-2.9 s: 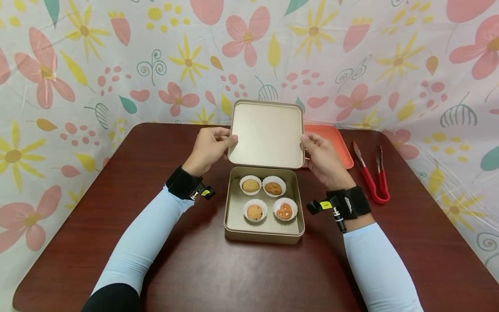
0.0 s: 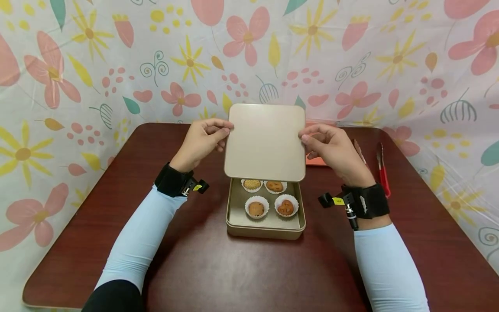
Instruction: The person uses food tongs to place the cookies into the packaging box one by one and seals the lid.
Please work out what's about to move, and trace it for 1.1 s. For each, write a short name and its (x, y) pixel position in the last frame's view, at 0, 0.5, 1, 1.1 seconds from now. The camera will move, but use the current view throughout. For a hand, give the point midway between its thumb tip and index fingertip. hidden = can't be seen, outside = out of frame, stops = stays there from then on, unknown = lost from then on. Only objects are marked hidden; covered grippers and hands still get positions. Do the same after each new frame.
square gold tin lid: (265, 142) (269, 151) (266, 165) (266, 169)
left hand: (239, 128) (241, 130) (245, 138) (245, 142)
right hand: (309, 136) (308, 130) (299, 144) (298, 148)

